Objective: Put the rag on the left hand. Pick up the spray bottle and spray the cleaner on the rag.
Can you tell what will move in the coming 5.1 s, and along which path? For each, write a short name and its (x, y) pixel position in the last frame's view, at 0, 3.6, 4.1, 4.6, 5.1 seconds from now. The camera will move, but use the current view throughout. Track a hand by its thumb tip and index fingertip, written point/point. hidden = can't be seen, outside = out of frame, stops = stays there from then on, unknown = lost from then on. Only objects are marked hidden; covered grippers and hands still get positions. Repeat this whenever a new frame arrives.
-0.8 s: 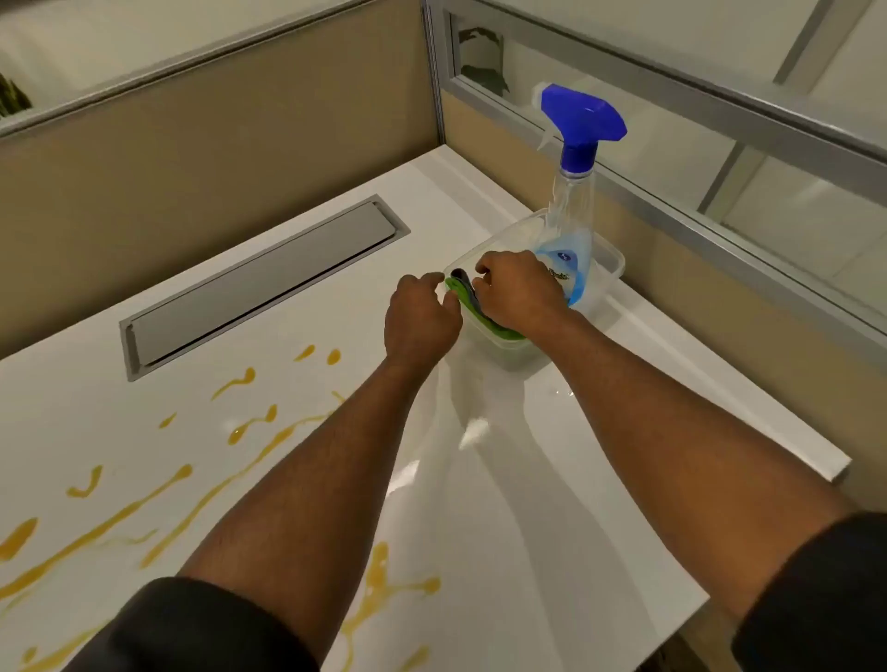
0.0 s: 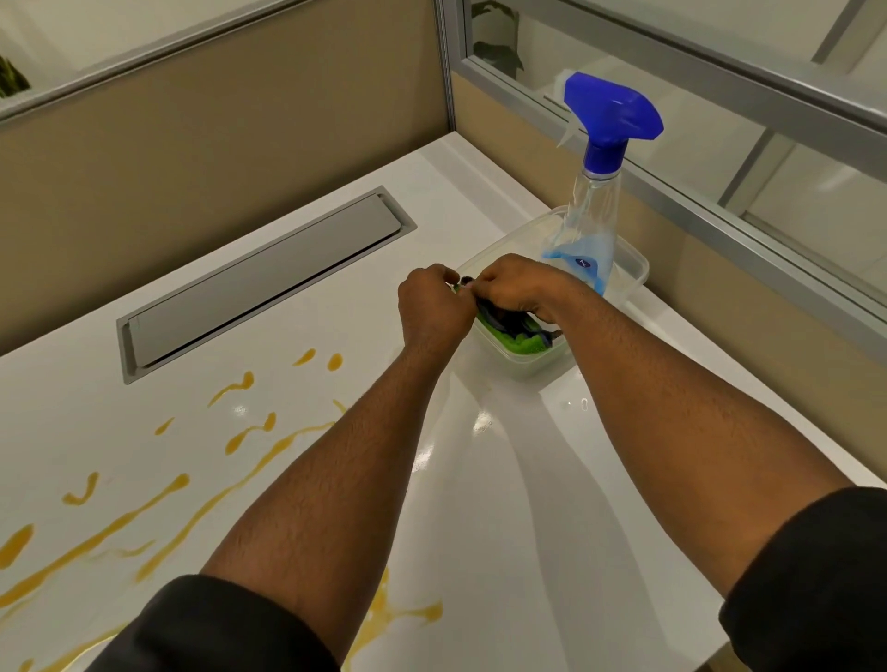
green and gray rag: (510, 330) (275, 506) (251, 472) (242, 477) (196, 496)
blue-topped spray bottle: (592, 208) (592, 208) (592, 208) (585, 222) (565, 204)
right hand: (467, 282)/(478, 297) (155, 601)/(160, 576) (435, 390)/(442, 385) (553, 188)/(610, 156) (505, 131)/(535, 101)

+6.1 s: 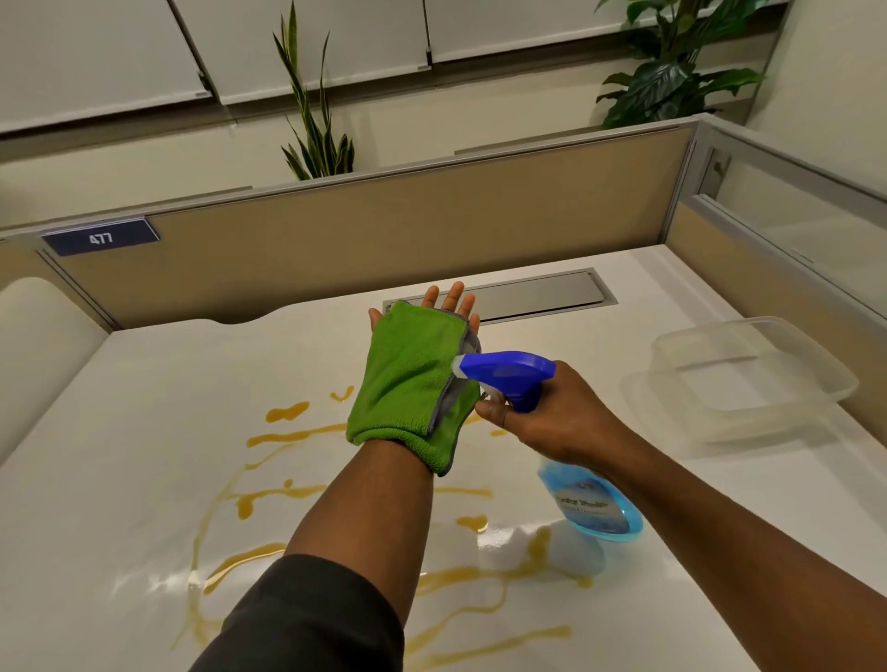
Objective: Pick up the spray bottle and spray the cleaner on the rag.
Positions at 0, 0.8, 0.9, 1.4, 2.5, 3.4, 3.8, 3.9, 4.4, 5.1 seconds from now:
green and gray rag: (413, 384) (424, 392) (427, 395) (415, 387) (404, 378) (428, 373) (456, 378) (462, 381) (464, 392) (467, 416)
blue-topped spray bottle: (561, 450) (574, 440) (577, 437) (547, 445) (568, 446) (606, 431) (772, 430) (832, 428) outside outside
left hand: (378, 306)/(443, 288) (393, 308)/(460, 291) (395, 310)/(463, 292) (378, 316)/(440, 294) (360, 310)/(422, 283) (392, 305)/(451, 283) (428, 313)/(486, 297) (435, 309)/(494, 297) (443, 323)/(502, 309) (446, 329)/(515, 317)
right hand: (478, 399)/(498, 396) (496, 374)/(516, 369) (501, 368)/(521, 364) (475, 376)/(493, 380) (517, 368)/(533, 364) (576, 357)/(589, 351) (755, 343)/(781, 346) (813, 341)/(842, 347) outside (794, 413)/(794, 419)

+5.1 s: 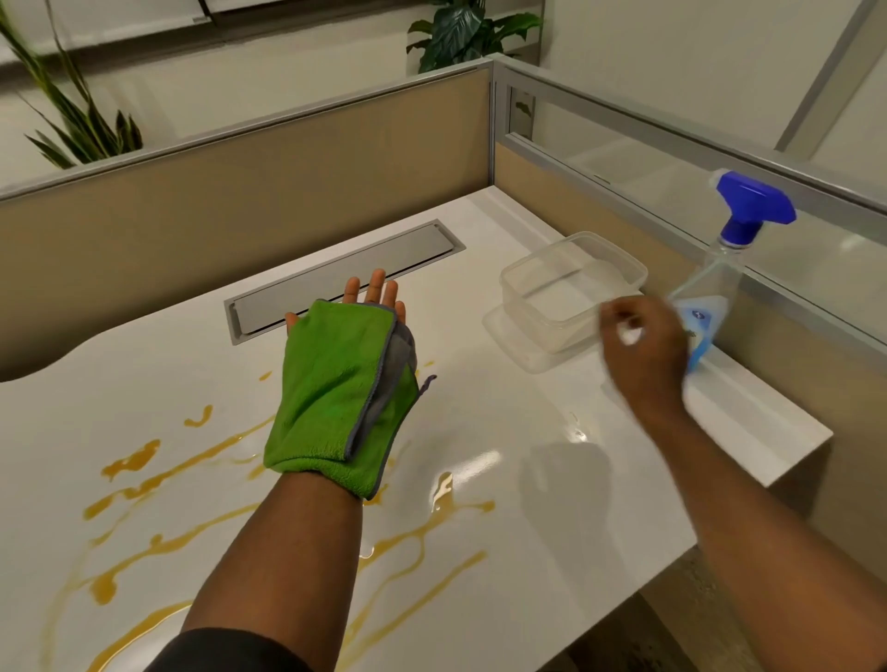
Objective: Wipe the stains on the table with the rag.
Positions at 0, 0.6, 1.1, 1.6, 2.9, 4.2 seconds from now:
green and gray rag: (342, 395) (336, 418) (306, 448) (246, 453) (118, 506) (207, 440)
left hand: (293, 311)/(365, 282) (318, 300)/(382, 286) unknown
right hand: (606, 305)/(607, 310) (382, 371)/(389, 383) (352, 403)/(360, 398) (246, 404)/(246, 398) (53, 521)/(87, 461) (175, 450)/(174, 421)

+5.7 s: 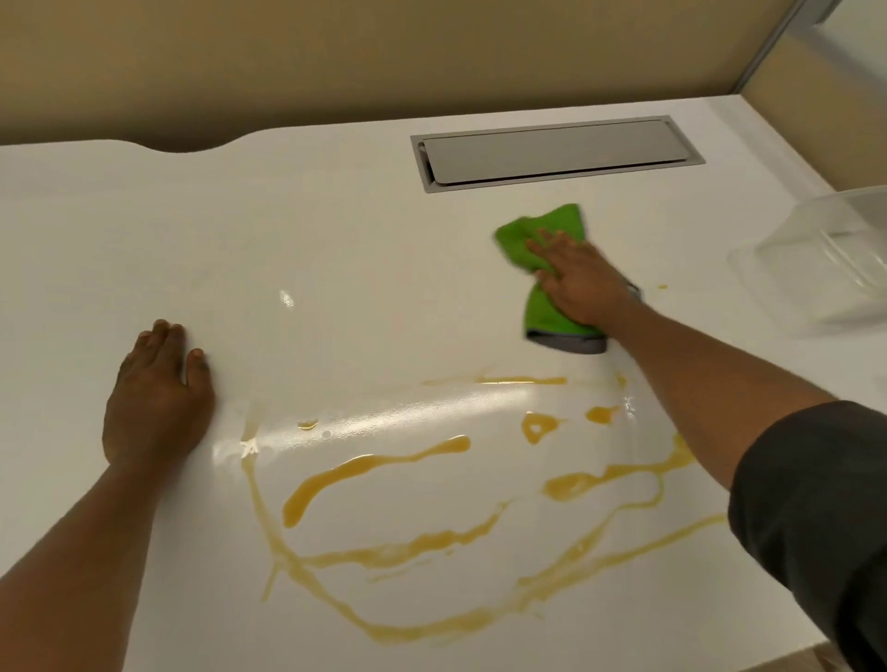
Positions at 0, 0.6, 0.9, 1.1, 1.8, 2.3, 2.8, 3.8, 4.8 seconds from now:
green and gray rag: (561, 280) (433, 309) (403, 420) (461, 332) (440, 356) (323, 482) (344, 433) (356, 474) (757, 433)
left hand: (193, 355)/(175, 330) (184, 354)/(172, 329) (176, 359)/(171, 330) (172, 387)/(166, 352) (145, 452)/(132, 412) (154, 515)/(129, 472) stops
right hand: (552, 272)/(545, 246) (398, 310)/(402, 275) (383, 432)/(355, 394) (424, 322)/(427, 285) (405, 352)/(400, 314) (292, 515)/(255, 476) (299, 457)/(285, 405) (335, 488)/(309, 442) (730, 414)/(736, 380)

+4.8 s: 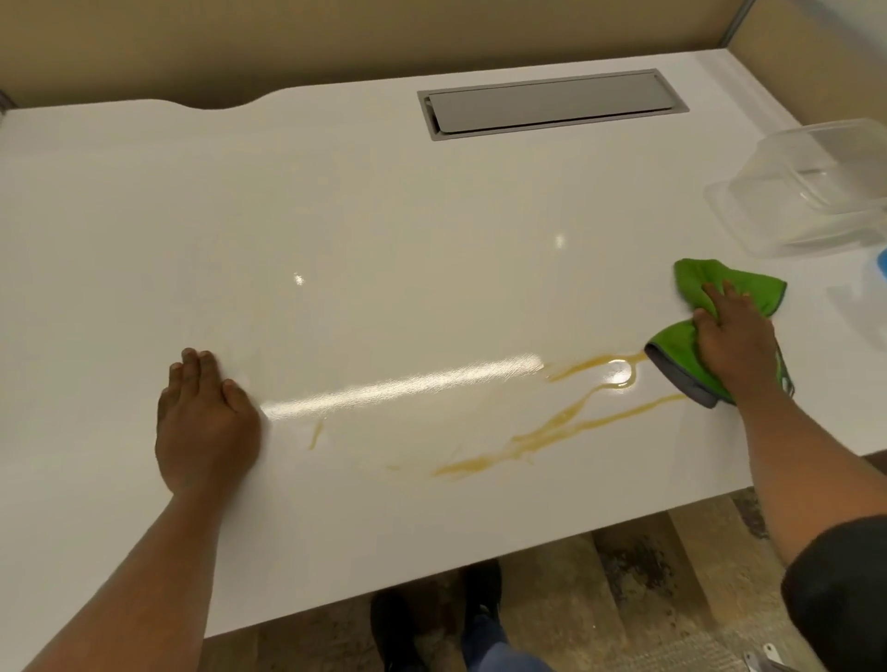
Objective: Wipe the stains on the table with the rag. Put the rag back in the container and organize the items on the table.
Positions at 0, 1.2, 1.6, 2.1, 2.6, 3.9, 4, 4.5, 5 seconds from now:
green and gray rag: (718, 330) (604, 365) (674, 387) (377, 449) (490, 455) (684, 352) (678, 352) (666, 319) (640, 325)
left hand: (221, 387)/(200, 356) (245, 424)/(225, 389) (247, 429)/(225, 393) (242, 429)/(225, 393) (245, 433)/(230, 396) (605, 375)/(598, 357) (607, 367)/(605, 353) (660, 305)/(658, 330) (641, 299)/(629, 256)
right hand: (694, 312)/(703, 289) (600, 362)/(590, 328) (638, 367)/(656, 339) (343, 460)/(337, 409) (474, 465)/(459, 423) (683, 330)/(682, 337) (686, 321)/(682, 328) (733, 277)/(680, 270) (717, 298)/(695, 273)

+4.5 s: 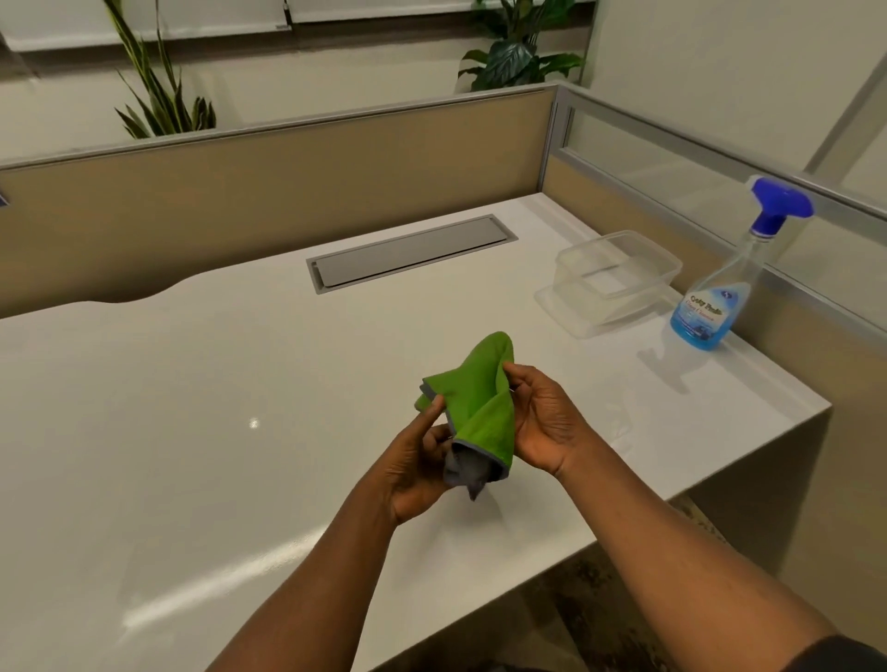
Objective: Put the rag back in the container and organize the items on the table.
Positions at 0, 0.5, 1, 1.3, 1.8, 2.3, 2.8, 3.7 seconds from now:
green and gray rag: (474, 409) (454, 417) (518, 333) (572, 302) (610, 243) (608, 275) stops
blue-topped spray bottle: (730, 280) (730, 280) (730, 280) (730, 280) (730, 280) (730, 280) (730, 280) (710, 179)
left hand: (453, 400)/(477, 418) (437, 399)/(432, 367) (473, 314)/(476, 298) (544, 265)/(537, 255) (610, 198)/(613, 187) (594, 258)/(590, 256) (609, 284)/(587, 268) (614, 283)/(588, 268)
right hand: (497, 370)/(472, 370) (498, 386)/(481, 370) (575, 305)/(559, 296) (625, 279)/(616, 258) (638, 244)/(653, 237) (631, 272)/(639, 264) (724, 272)/(790, 254) (701, 180)/(728, 172)

